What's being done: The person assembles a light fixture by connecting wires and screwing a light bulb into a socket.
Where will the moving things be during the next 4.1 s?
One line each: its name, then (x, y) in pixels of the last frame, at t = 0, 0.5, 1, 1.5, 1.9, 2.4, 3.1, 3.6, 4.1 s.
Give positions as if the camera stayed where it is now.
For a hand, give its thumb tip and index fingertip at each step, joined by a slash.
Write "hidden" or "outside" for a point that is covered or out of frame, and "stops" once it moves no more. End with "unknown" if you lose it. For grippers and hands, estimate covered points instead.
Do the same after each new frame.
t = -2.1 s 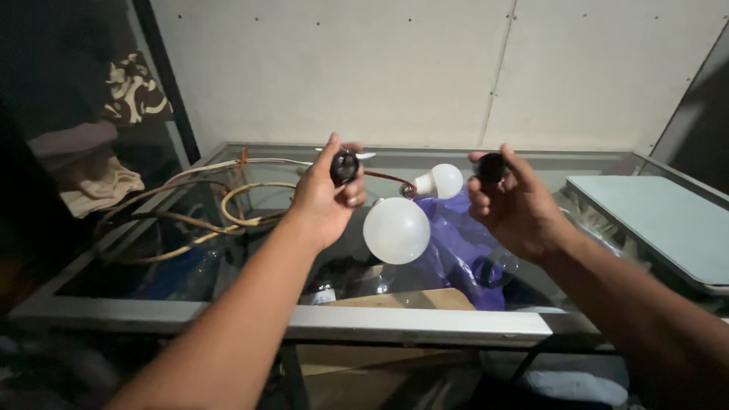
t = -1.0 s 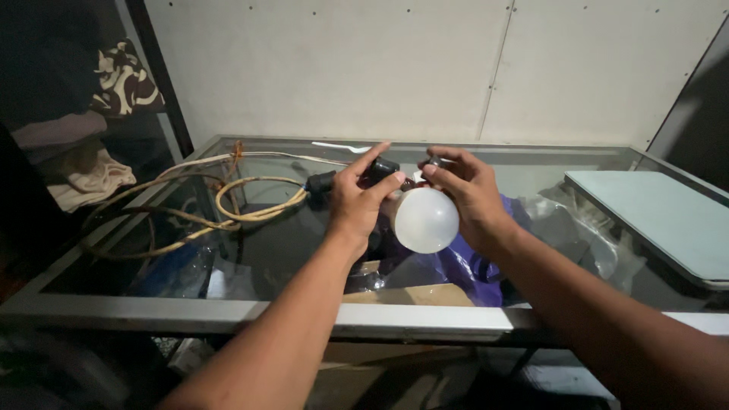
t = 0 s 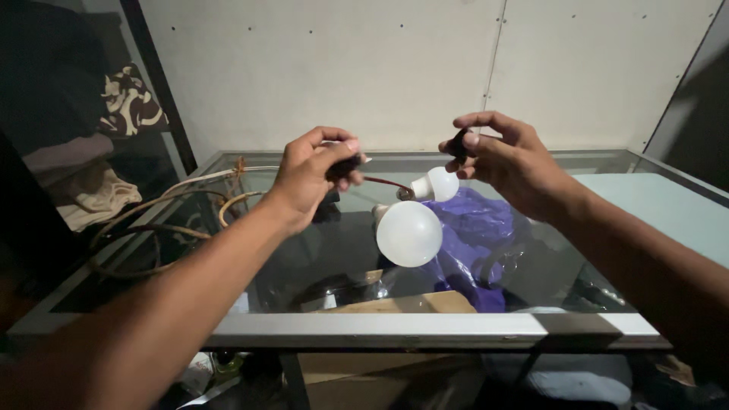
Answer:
black lamp socket body: (344, 165) (364, 184) (344, 202) (355, 169) (392, 160) (399, 159) (387, 155) (389, 153) (396, 150)
black socket cap: (460, 145) (399, 157) (387, 162) (429, 155) (443, 154) (437, 149) (416, 148) (419, 150) (426, 154)
left hand: (351, 147)/(353, 142) (374, 168)/(374, 166) (361, 184)/(361, 181) (376, 148)/(367, 161) (416, 154)/(409, 144) (418, 147)/(413, 144) (397, 138)/(396, 146) (404, 137)/(399, 145) (416, 140)/(406, 142)
right hand: (467, 141)/(454, 125) (407, 155)/(396, 134) (398, 165)/(386, 148) (434, 161)/(425, 143) (455, 146)/(438, 139) (439, 155)/(432, 131) (413, 164)/(402, 133) (413, 167)/(404, 134) (419, 166)/(416, 142)

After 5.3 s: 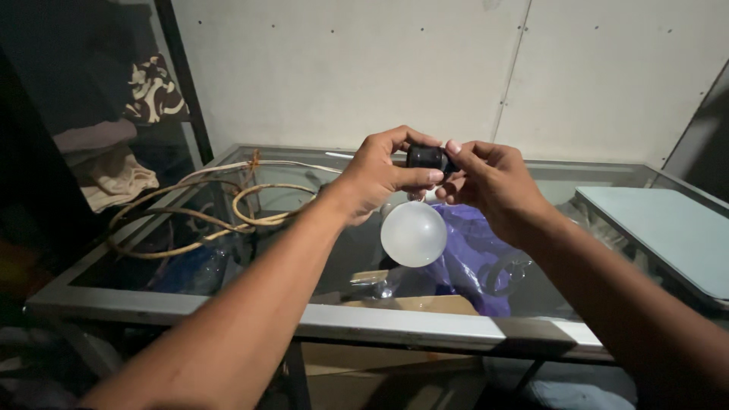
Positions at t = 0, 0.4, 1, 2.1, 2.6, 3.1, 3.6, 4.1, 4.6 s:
black lamp socket body: (424, 158) (437, 161) (422, 154) (379, 162) (418, 174) (362, 174) (398, 172) (414, 170) (423, 175)
black socket cap: (449, 162) (463, 164) (463, 153) (456, 214) (464, 217) (467, 204) (471, 189) (474, 173) (469, 178)
large white globe bulb: (413, 233) (413, 233) (413, 233) (419, 236) (407, 230) (395, 225) (439, 245) stops
left hand: (437, 176)/(439, 149) (450, 181)/(454, 149) (428, 161)/(419, 141) (363, 145)/(382, 143) (407, 151)/(427, 155) (350, 154)/(363, 169) (385, 154)/(406, 161) (401, 138)/(433, 163) (427, 142)/(424, 180)
right hand: (455, 145)/(442, 162) (470, 146)/(457, 171) (468, 158)/(459, 148) (417, 239)/(435, 214) (429, 212)/(426, 207) (448, 221)/(432, 207) (454, 203)/(444, 202) (432, 173)/(438, 180) (429, 178)/(432, 189)

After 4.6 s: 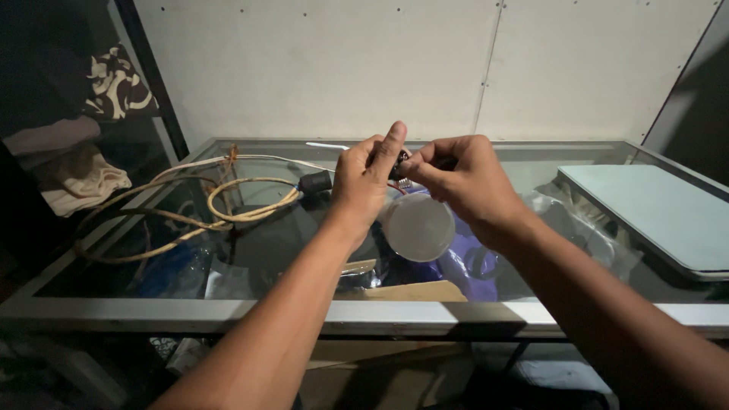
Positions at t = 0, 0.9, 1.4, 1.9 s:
left hand: (401, 129)/(401, 168) (405, 121)/(400, 165) (413, 130)/(405, 168) (377, 129)/(385, 168)
right hand: (405, 166)/(409, 177) (412, 160)/(412, 166) (422, 155)/(426, 174) (414, 174)/(411, 165)

